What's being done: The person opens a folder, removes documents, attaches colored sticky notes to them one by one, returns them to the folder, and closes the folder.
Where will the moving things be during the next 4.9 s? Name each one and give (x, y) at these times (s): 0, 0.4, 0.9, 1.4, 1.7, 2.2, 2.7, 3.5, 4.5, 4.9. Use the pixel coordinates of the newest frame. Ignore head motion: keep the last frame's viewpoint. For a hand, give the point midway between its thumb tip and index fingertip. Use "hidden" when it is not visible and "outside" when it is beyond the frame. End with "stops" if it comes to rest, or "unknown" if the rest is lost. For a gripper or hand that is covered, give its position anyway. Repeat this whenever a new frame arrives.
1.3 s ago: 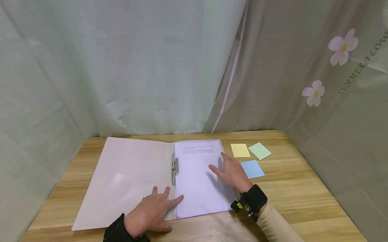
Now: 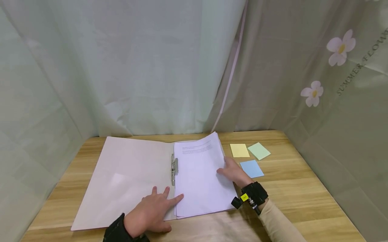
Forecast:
white folder with metal clip: (160, 179) (160, 179) (160, 179) (158, 179) (152, 178) (142, 176) (132, 174) (129, 173) stops
stack of printed white documents: (201, 175) (203, 176) (203, 175) (202, 176) (201, 176) (202, 176) (201, 176) (205, 180) (201, 187) (201, 188)
left hand: (172, 214) (170, 209) (167, 208) (166, 206) (162, 203) (153, 199) (144, 194) (141, 191) stops
right hand: (211, 165) (212, 164) (211, 164) (211, 163) (210, 164) (210, 164) (209, 164) (213, 167) (209, 173) (217, 168)

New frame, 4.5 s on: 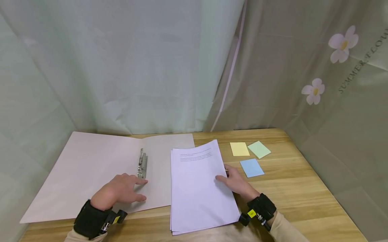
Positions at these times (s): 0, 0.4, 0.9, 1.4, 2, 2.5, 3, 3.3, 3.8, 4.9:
blue sticky note pad: (252, 167) (252, 167) (252, 167) (252, 167) (252, 167) (252, 167) (249, 167) (248, 169) (249, 167) (248, 150)
right hand: (209, 173) (217, 168) (224, 161) (214, 160) (232, 150) (237, 157) (238, 166) (238, 168) (238, 166) (238, 150)

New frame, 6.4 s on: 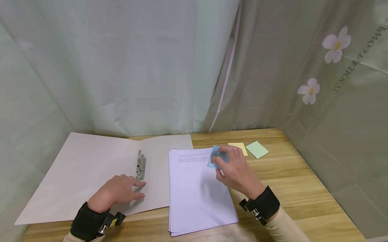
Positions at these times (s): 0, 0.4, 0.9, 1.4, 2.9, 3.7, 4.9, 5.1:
blue sticky note pad: (217, 157) (217, 158) (214, 160) (214, 160) (203, 170) (184, 152) (200, 174) (200, 175)
left hand: (137, 191) (138, 188) (155, 180) (161, 167) (190, 176) (171, 160) (191, 190) (191, 189)
right hand: (211, 165) (209, 166) (207, 168) (206, 168) (195, 178) (202, 162) (192, 176) (193, 176)

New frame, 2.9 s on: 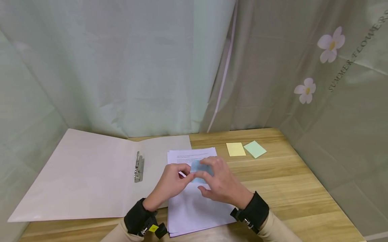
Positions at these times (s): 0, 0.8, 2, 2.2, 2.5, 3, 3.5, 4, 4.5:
blue sticky note pad: (201, 170) (182, 152) (197, 175) (197, 175) (196, 174) (195, 176) (193, 172) (193, 170) (190, 171)
single blue sticky note: hidden hidden (200, 173) (200, 173) (199, 174) (198, 176) (207, 168) stops
left hand: (187, 176) (168, 160) (189, 190) (188, 189) (188, 190) (188, 193) (184, 183) (184, 179) (182, 174)
right hand: (193, 178) (200, 162) (189, 176) (191, 176) (190, 180) (191, 183) (201, 163) (199, 169) (199, 172)

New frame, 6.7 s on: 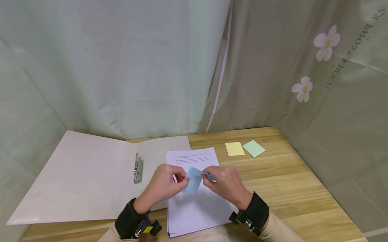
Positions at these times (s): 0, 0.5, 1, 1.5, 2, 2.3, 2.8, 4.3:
blue sticky note pad: (192, 182) (192, 182) (192, 181) (191, 178) (186, 175) (185, 176) (174, 179) (147, 219)
single blue sticky note: (206, 175) (207, 170) (207, 166) (210, 161) (218, 155) stops
left hand: (180, 182) (179, 182) (177, 181) (176, 179) (172, 177) (171, 178) (160, 180) (137, 214)
right hand: (197, 176) (202, 172) (206, 167) (211, 162) (216, 156) stops

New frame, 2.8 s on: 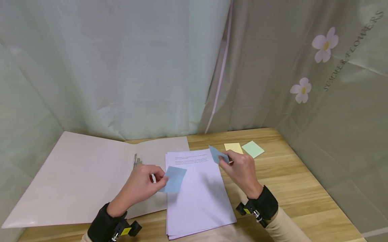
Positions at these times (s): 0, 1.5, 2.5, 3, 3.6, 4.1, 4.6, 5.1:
blue sticky note pad: (173, 180) (146, 222) (147, 230) (147, 230) (149, 233) stops
single blue sticky note: (218, 155) (219, 154) (219, 154) (219, 155) (218, 155) (217, 156) (214, 158) (209, 163)
left hand: (159, 182) (136, 216) (136, 225) (137, 223) (151, 195) (146, 167) (155, 167) (172, 162)
right hand: (216, 157) (217, 157) (217, 157) (217, 157) (216, 158) (216, 158) (213, 161) (209, 166)

